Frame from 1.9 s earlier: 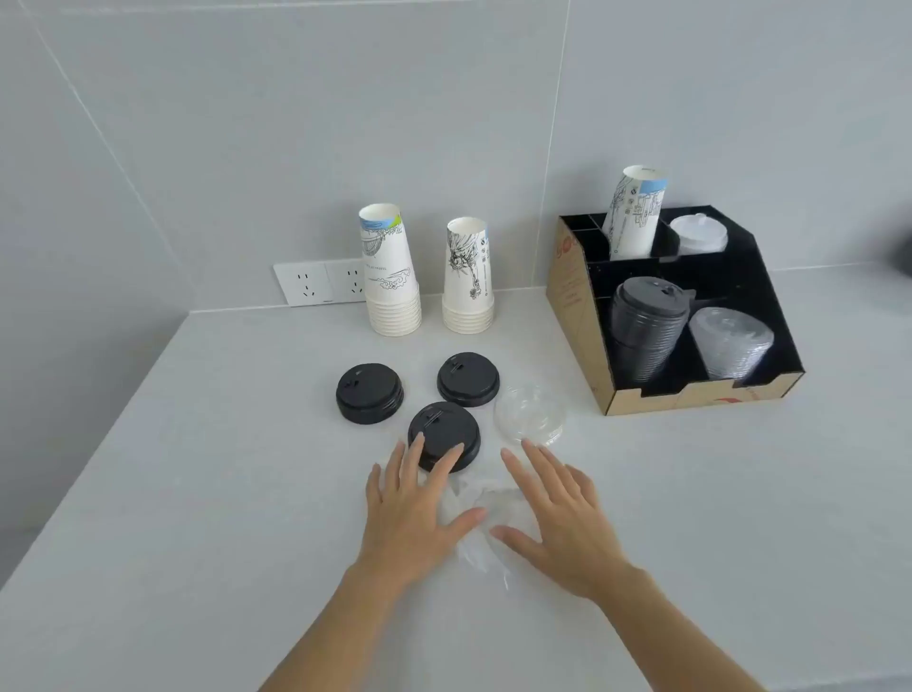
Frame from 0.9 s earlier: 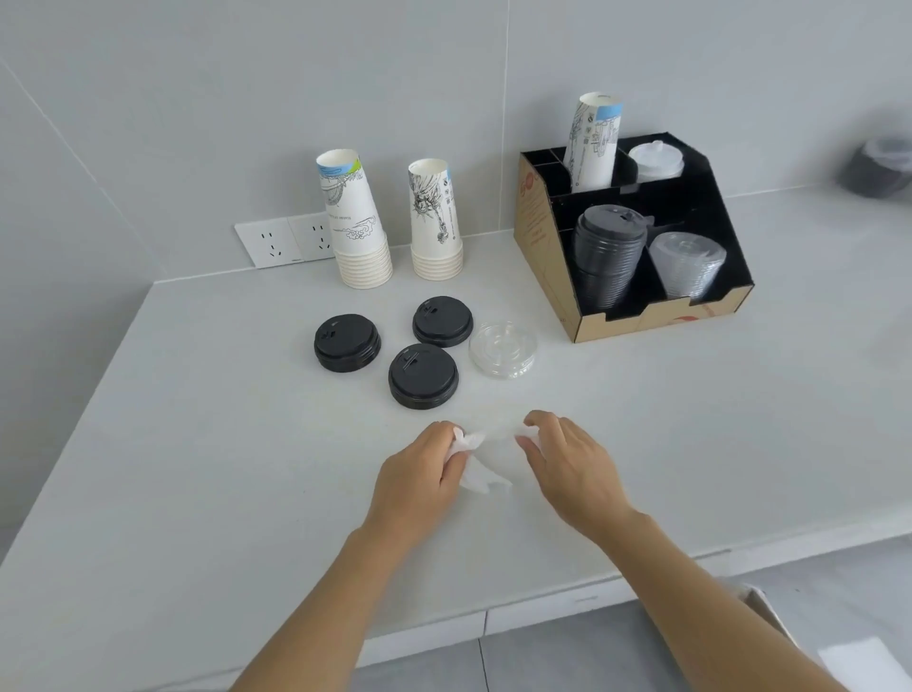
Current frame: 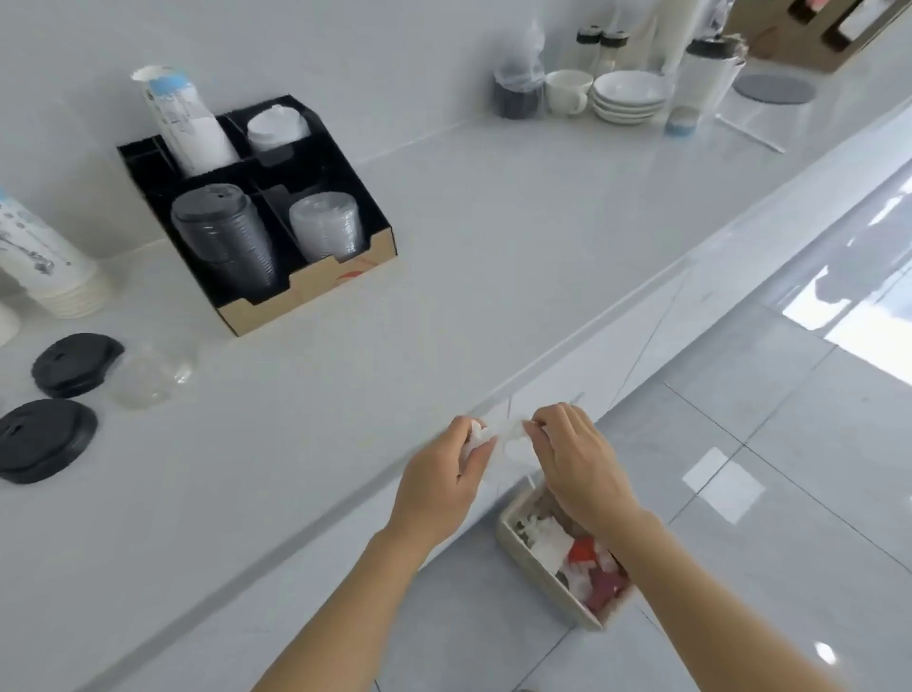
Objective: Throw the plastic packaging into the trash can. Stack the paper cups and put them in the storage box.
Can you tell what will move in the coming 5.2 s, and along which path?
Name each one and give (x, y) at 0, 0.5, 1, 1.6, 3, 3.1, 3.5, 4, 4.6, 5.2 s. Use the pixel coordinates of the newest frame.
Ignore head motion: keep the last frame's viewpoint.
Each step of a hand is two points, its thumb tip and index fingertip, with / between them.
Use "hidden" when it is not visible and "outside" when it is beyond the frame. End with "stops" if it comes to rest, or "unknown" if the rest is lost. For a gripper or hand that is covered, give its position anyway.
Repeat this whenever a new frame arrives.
clear plastic packaging: (503, 432) (593, 483) (568, 540) (587, 538) hidden hidden hidden hidden hidden hidden
left hand: (489, 437)/(476, 457) (583, 479)/(572, 488) (559, 529)/(558, 526) (599, 504)/(586, 464) (133, 317)/(68, 241) (13, 307)/outside outside outside outside (72, 275)/(8, 239)
right hand: (532, 425)/(541, 432) (612, 493)/(617, 501) (577, 548)/(580, 552) (604, 513)/(630, 484) (232, 314)/(255, 183) (133, 301)/(150, 164) outside outside outside (8, 272)/(41, 216)

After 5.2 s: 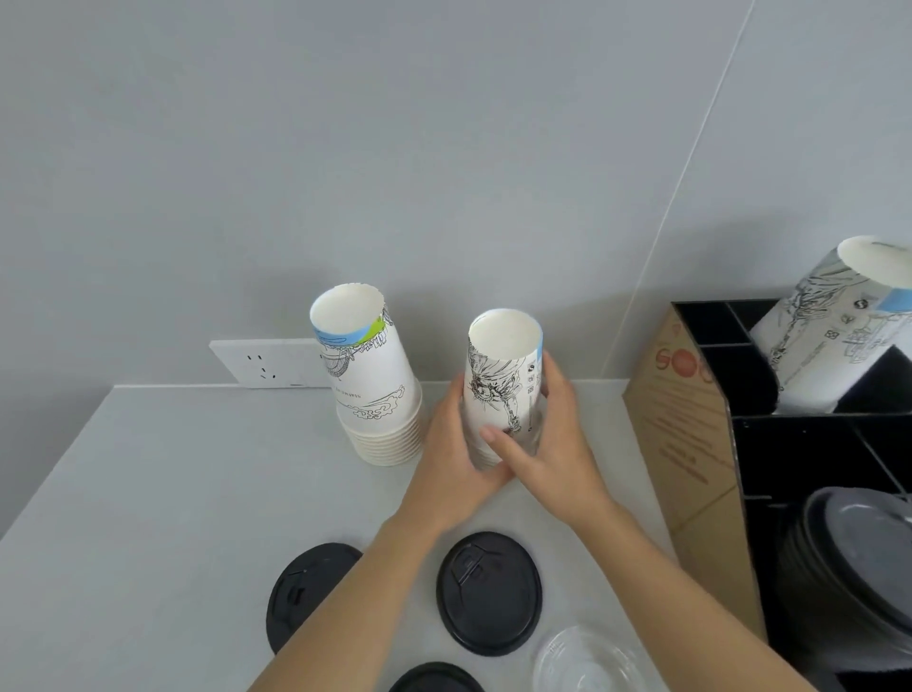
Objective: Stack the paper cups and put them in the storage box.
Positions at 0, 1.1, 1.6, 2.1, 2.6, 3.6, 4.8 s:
paper cup stack with black drawing and blue patch: (503, 385) (469, 134) (311, 187) (363, 323) (374, 333) (351, 157) outside
paper cup stack with blue-green band: (369, 375) (369, 375) (369, 375) (369, 375) (369, 375) (344, 415) outside
left hand: (530, 449)/(485, 365) (517, 288)/(406, 114) (387, 308)/(254, 166) (403, 400)/(330, 315) (313, 364)/(347, 365) (238, 244)/(340, 235) outside
right hand: (479, 427)/(530, 349) (404, 249)/(513, 83) (271, 281)/(333, 152) (342, 387)/(383, 312) (435, 342)/(424, 338) (416, 226)/(340, 224) outside

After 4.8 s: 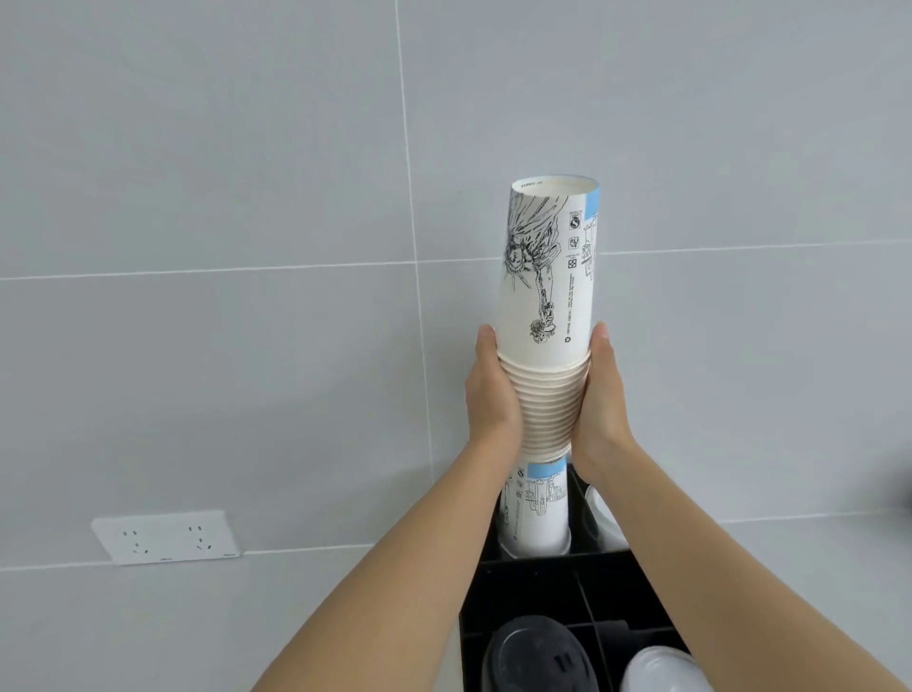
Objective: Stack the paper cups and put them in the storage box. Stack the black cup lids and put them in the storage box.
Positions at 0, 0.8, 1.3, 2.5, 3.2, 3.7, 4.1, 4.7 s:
paper cup stack with black drawing and blue patch: (549, 288) (538, 340) (536, 411) (548, 434) stops
paper cup stack with blue-green band: (546, 434) (548, 480) (547, 525) hidden hidden hidden hidden hidden
left hand: (487, 323)/(528, 332) (491, 372)/(526, 377) (494, 420)/(528, 432) (322, 521)/(283, 424) outside outside outside outside
right hand: (592, 326)/(533, 328) (580, 376)/(540, 377) (574, 411)/(536, 412) (437, 487)/(498, 376) outside/(177, 681) outside outside outside

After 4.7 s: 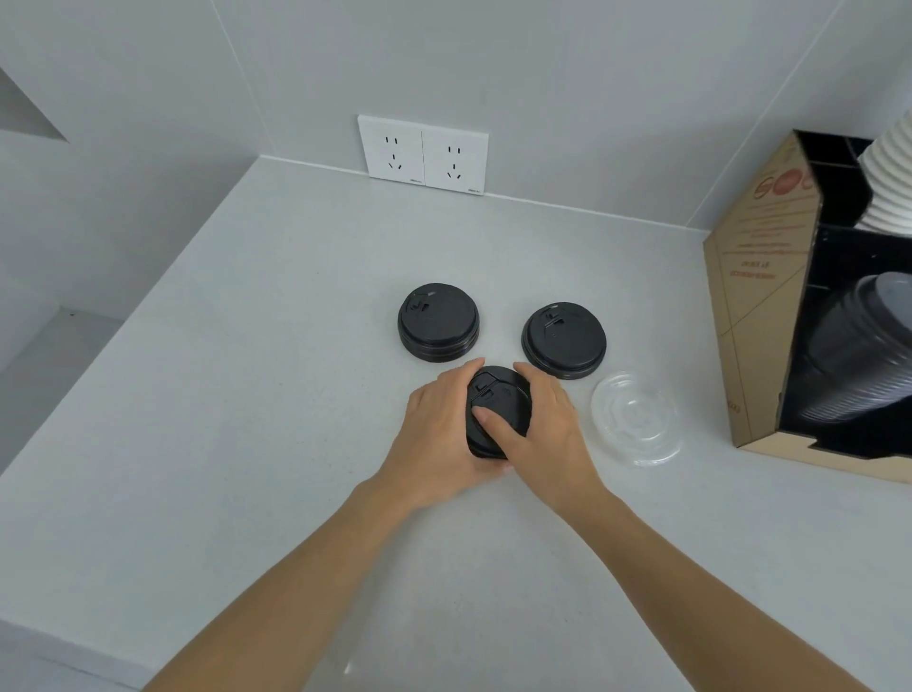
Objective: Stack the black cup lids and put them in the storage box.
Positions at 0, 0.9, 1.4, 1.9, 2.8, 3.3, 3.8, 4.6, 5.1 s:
black cup lid: (499, 410) (443, 298) (438, 311) (444, 305) (583, 293) (565, 319) (566, 308) (770, 198) outside
black cup lid: (563, 340) (563, 340) (563, 340) (563, 340) (563, 340) (563, 340) (569, 357) hidden hidden
left hand: (519, 457)/(483, 355) (468, 337)/(426, 263) (468, 350)/(407, 268) (455, 360)/(413, 267) (577, 260)/(571, 265) (553, 288)/(528, 284) (563, 286)/(548, 274) (765, 152)/(762, 142) outside
right hand: (478, 407)/(510, 361) (421, 292)/(447, 252) (419, 304)/(446, 277) (431, 294)/(451, 271) (577, 277)/(615, 256) (562, 301)/(584, 286) (569, 300)/(579, 277) (789, 173)/(808, 144) outside

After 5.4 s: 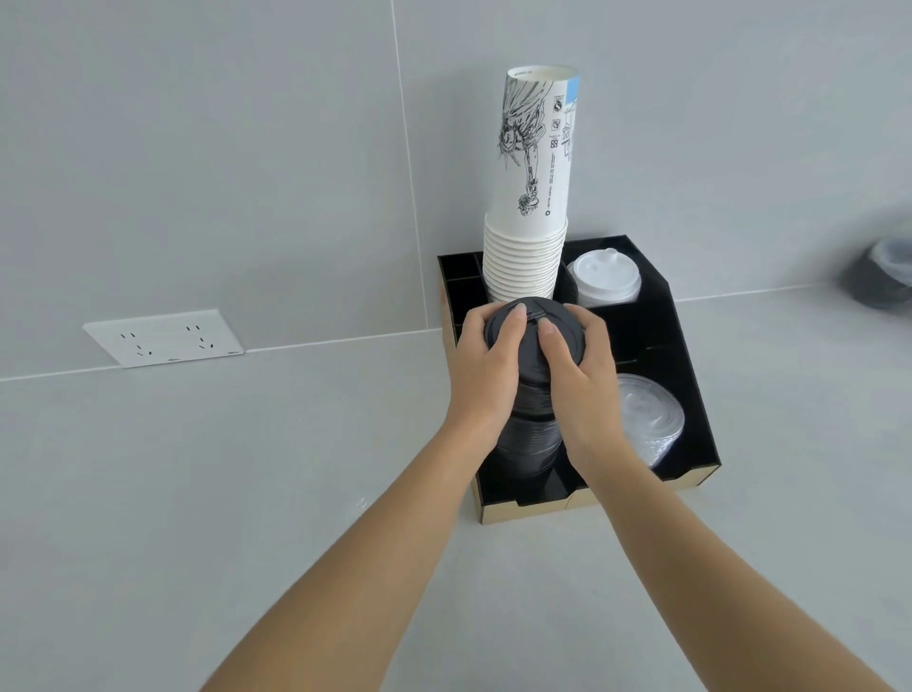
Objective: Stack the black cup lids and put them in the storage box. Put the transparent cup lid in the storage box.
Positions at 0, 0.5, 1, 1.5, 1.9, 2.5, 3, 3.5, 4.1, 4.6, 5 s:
transparent cup lid: (383, 529) (383, 529) (383, 529) (383, 529) (383, 529) (387, 533) (387, 522) (356, 434) (632, 293) (689, 345) (651, 391)
left hand: (521, 307)/(519, 304) (517, 323)/(523, 326) (512, 329)/(521, 332) (444, 325)/(439, 300) (339, 393)/(331, 359) (404, 579)/(355, 469) (395, 576)/(358, 484) (372, 507)/(314, 398) (644, 365)/(597, 242) (720, 392)/(690, 305) (687, 431)/(660, 359)
right hand: (543, 321)/(558, 300) (549, 333)/(551, 322) (557, 340)/(549, 327) (566, 309)/(606, 261) (366, 397)/(408, 308) (376, 491)/(416, 450) (372, 493)/(392, 465) (369, 409)/(387, 365) (638, 252)/(677, 200) (693, 319)/(701, 292) (653, 370)/(656, 339)

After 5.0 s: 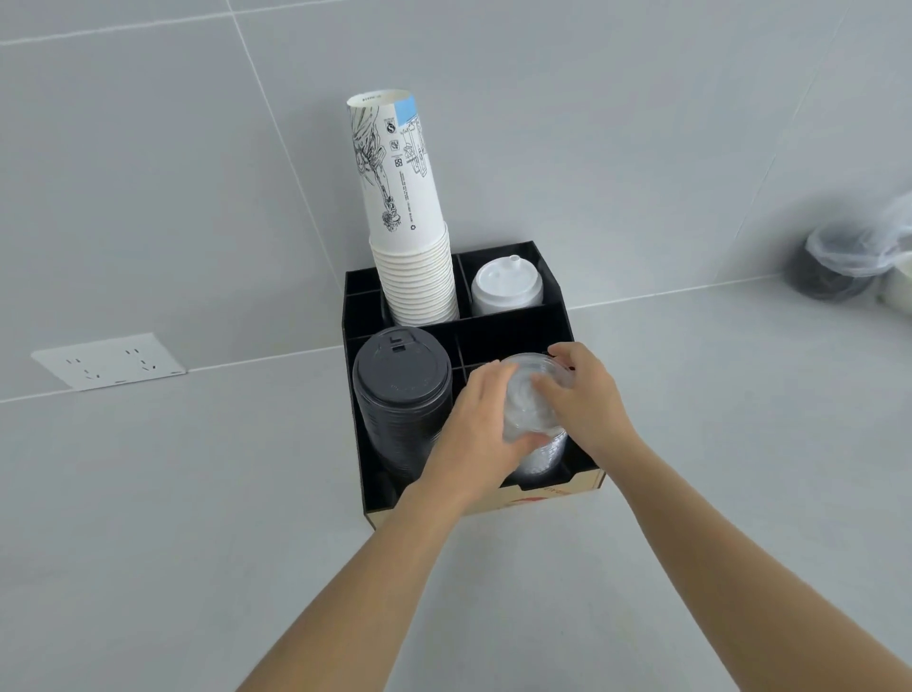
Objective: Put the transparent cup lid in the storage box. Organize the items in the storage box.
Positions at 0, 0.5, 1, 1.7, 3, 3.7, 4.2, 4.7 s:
transparent cup lid: (534, 395) (524, 409) (521, 414) (527, 406) stops
left hand: (554, 434)/(528, 364) (544, 435)/(518, 386) (546, 435)/(520, 395) (521, 311)/(506, 273) (408, 219)/(373, 175) (352, 248)/(357, 232) (363, 326)/(385, 324) (361, 350)/(390, 347)
right hand: (537, 375)/(546, 343) (531, 385)/(533, 356) (529, 394)/(530, 384) (531, 307)/(532, 284) (405, 224)/(409, 181) (437, 238)/(457, 197) (423, 336)/(414, 323) (406, 340)/(396, 341)

